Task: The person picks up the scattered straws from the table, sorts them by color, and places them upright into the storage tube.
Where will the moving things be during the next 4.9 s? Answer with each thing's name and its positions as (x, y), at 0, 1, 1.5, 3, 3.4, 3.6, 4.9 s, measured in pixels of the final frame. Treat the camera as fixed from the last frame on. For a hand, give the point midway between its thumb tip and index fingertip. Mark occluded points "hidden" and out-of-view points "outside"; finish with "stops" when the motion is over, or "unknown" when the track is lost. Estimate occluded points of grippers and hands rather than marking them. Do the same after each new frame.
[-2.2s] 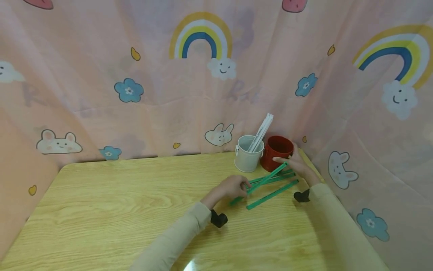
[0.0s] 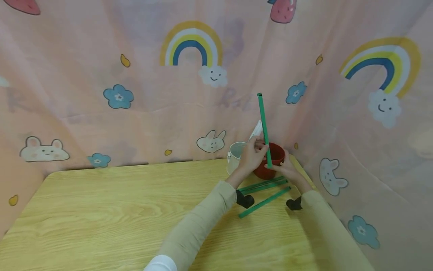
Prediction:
green wrapped straw: (265, 131) (261, 137) (265, 147) (271, 157) stops
left hand: (272, 142) (269, 143) (271, 139) (264, 180) (261, 183) (260, 185) (256, 193)

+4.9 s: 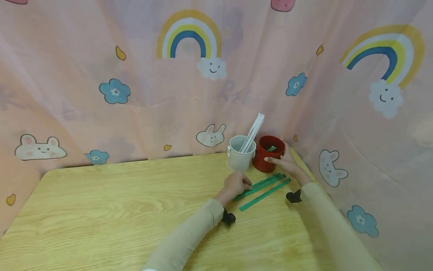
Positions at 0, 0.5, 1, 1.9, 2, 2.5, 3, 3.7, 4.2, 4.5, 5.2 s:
green wrapped straw: (257, 185) (255, 183) (249, 180) (243, 164) (244, 162) (248, 142) (254, 133) (252, 124) (257, 132) (263, 140) (278, 151)
left hand: (257, 186) (256, 186) (252, 183) (244, 171) (245, 169) (253, 149) (260, 137) (259, 129) (264, 132) (268, 138) (269, 154)

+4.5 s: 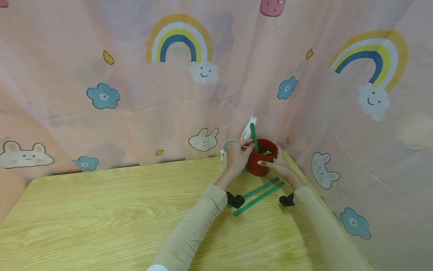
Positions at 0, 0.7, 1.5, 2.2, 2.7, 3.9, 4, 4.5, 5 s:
green wrapped straw: (256, 143) (271, 154) stops
green wrapped straw: (254, 193) (254, 193) (254, 193) (254, 193) (251, 192) (241, 188) (242, 187) (247, 183) (250, 164)
left hand: (260, 142) (262, 157) (256, 182) (257, 188) (253, 189) (243, 191) (244, 189) (248, 186) (254, 169)

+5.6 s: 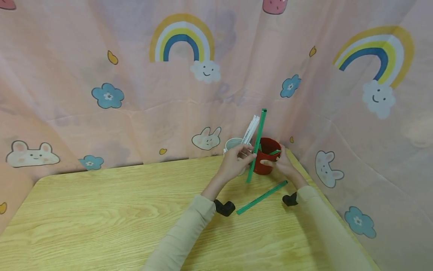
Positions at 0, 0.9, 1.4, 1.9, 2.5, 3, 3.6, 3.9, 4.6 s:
green wrapped straw: (256, 146) (264, 138) (268, 142) (259, 135) (264, 149) stops
left hand: (260, 152) (271, 140) (273, 142) (267, 137) (267, 146) (260, 160) (265, 189) (266, 195) (264, 200)

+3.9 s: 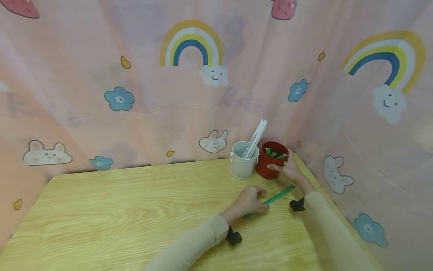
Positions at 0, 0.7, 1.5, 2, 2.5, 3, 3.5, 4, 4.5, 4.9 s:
green wrapped straw: (269, 201) (269, 201) (264, 205) (263, 205) (258, 199) (251, 185) (249, 164) (250, 141) (252, 131) (258, 136)
left hand: (273, 199) (271, 204) (262, 204) (268, 203) (262, 200) (258, 186) (256, 163) (256, 145) (259, 133) (264, 135)

